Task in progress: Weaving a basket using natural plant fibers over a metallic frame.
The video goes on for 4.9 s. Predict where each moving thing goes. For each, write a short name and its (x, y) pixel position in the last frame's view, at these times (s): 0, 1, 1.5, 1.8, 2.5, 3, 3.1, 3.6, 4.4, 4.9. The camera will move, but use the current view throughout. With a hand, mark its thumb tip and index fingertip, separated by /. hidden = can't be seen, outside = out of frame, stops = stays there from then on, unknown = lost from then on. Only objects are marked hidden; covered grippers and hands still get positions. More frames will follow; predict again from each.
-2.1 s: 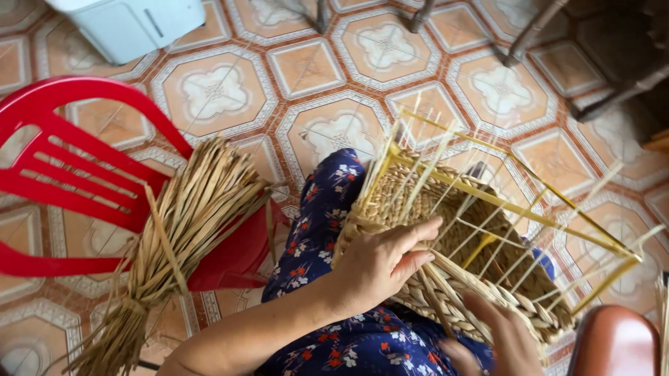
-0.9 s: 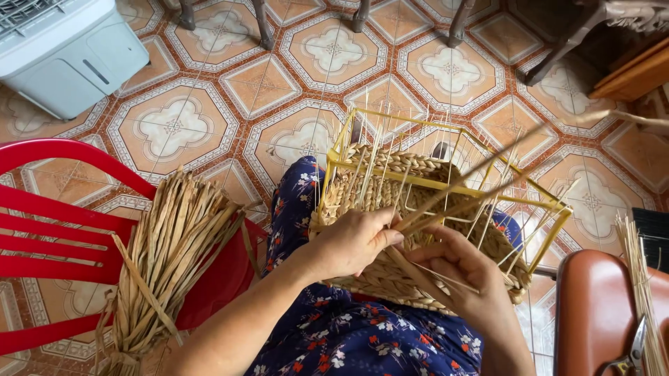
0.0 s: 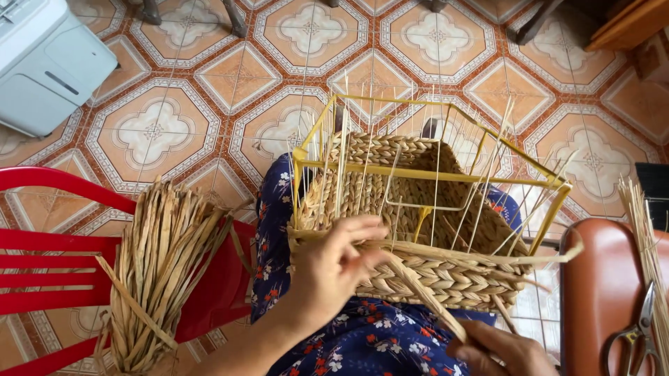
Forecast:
woven basket with yellow metal frame: (416, 207) (416, 202) (419, 203) (416, 199) (410, 198) (413, 194) (414, 194) (407, 200) (406, 193) (407, 192)
left hand: (381, 241)/(374, 226) (402, 272)/(392, 256) (409, 240)/(406, 237) (405, 237)/(409, 228) (356, 216)/(369, 211) (398, 250)/(420, 240) (399, 252)/(425, 240) (409, 240)/(414, 244) (422, 230)/(422, 232) (427, 234)/(431, 225)
right hand: (474, 348)/(472, 322) (411, 250)/(417, 239) (431, 232)/(426, 219) (466, 214)/(463, 205) (522, 290)/(511, 274) (506, 318)/(477, 291) (466, 344)/(456, 314) (586, 265)/(529, 249) (504, 289)/(501, 281) (505, 286)/(512, 264)

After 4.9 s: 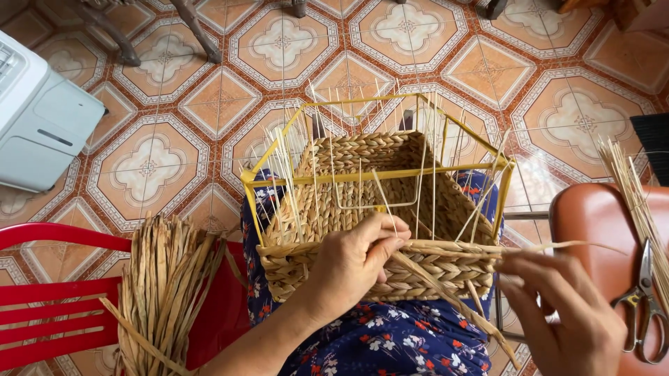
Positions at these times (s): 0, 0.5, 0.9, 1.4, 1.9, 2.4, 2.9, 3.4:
left hand: (401, 241)/(405, 230) (415, 244)/(409, 244) (401, 247)/(401, 243) (404, 239)/(404, 238) (408, 238)/(414, 233) (418, 236)/(407, 220) (430, 246)/(422, 242) (423, 239)/(417, 229)
right hand: (488, 284)/(492, 260) (481, 280)/(469, 261) (446, 264)/(439, 242) (499, 247)/(479, 250) (483, 254)/(492, 243) (441, 287)/(452, 260) (468, 263)/(465, 251) (455, 245)/(450, 241)

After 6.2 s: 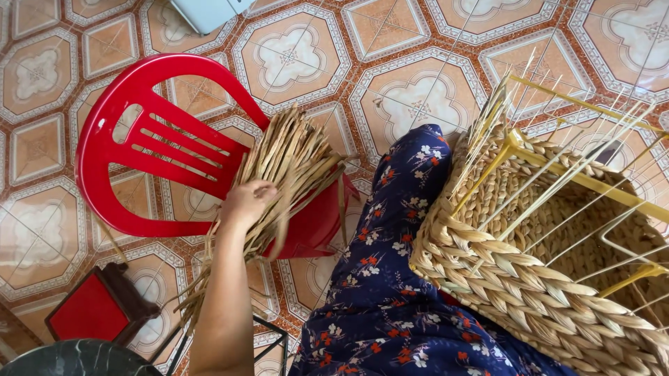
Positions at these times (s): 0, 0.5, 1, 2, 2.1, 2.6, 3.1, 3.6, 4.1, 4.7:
woven basket with yellow metal frame: hidden hidden (553, 227) (641, 255) (641, 255) (646, 245) (651, 242) (656, 250) (651, 249) (662, 249)
single dried plant fiber strand: (280, 225) (252, 193) (277, 154) outside outside outside outside outside outside outside
left hand: (274, 191)/(272, 190) (251, 198)/(249, 197) (267, 181)/(271, 178) (542, 340)/(553, 328) (590, 346)/(603, 333) outside outside outside outside outside

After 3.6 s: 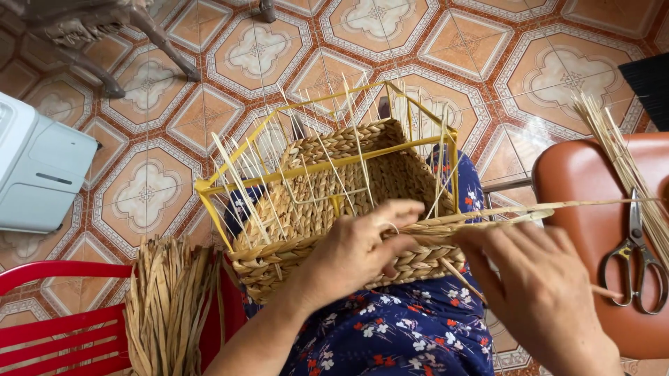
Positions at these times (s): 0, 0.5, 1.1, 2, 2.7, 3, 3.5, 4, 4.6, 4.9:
single dried plant fiber strand: (533, 209) (522, 247) (469, 288) (452, 236) (527, 128) (473, 259) (480, 279) (475, 230) (415, 183) (433, 207)
left hand: (412, 238)/(418, 212) (405, 238)/(403, 229) (430, 232)/(438, 226) (430, 237)/(435, 214) (417, 218)/(415, 213) (430, 219)/(441, 214) (421, 220)/(408, 207) (450, 230)/(455, 223) (435, 220)/(423, 221) (435, 205)/(433, 203)
right hand: (465, 254)/(467, 234) (425, 234)/(428, 214) (468, 230)/(482, 204) (465, 255)/(468, 237) (501, 199)/(484, 204) (472, 215)/(483, 185) (489, 219)/(488, 205) (490, 240)/(479, 220) (437, 199)/(448, 188) (448, 195)/(437, 167)

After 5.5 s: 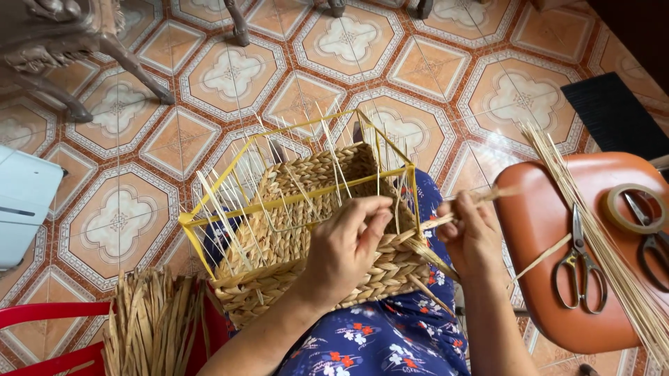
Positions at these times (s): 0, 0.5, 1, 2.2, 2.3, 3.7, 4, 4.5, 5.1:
woven basket with yellow metal frame: (311, 219) (314, 220) (313, 222) (316, 222) (319, 219) (312, 216) (304, 220) (296, 218) (298, 219)
single dried plant fiber strand: (444, 266) (455, 269) hidden (398, 237) (362, 288) hidden (251, 329) (311, 337) (336, 300)
left hand: (387, 215)/(385, 205) (432, 237)/(428, 230) (422, 234)/(425, 232) (377, 303)/(390, 270) (341, 318)/(345, 332) unknown
right hand: (457, 196)/(453, 201) (457, 250)/(462, 223) (432, 227)/(431, 218) (424, 242)/(421, 216) (427, 241)/(425, 213) (446, 231)/(446, 202) (415, 229)/(409, 203) (422, 217)/(417, 208) (403, 219)/(396, 214)

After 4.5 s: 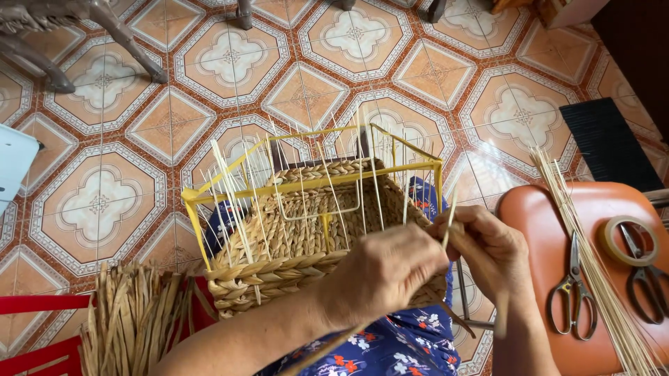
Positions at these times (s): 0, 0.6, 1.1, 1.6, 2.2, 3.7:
woven basket with yellow metal frame: (319, 221) (321, 223) (326, 230) (326, 229) (327, 227) (333, 231)
single dried plant fiber strand: (329, 347) (357, 310) (332, 258) (310, 210) (278, 236) (224, 303)
left hand: (444, 259)/(435, 256) (382, 247)/(381, 233) (393, 296)/(404, 244) (384, 235)/(405, 229) (401, 262)/(400, 229) (402, 249)/(402, 232)
right hand: (447, 232)/(442, 223) (432, 234)/(426, 228) (454, 241)/(445, 215) (425, 246)/(424, 229) (419, 253)/(416, 240) (422, 242)/(421, 233)

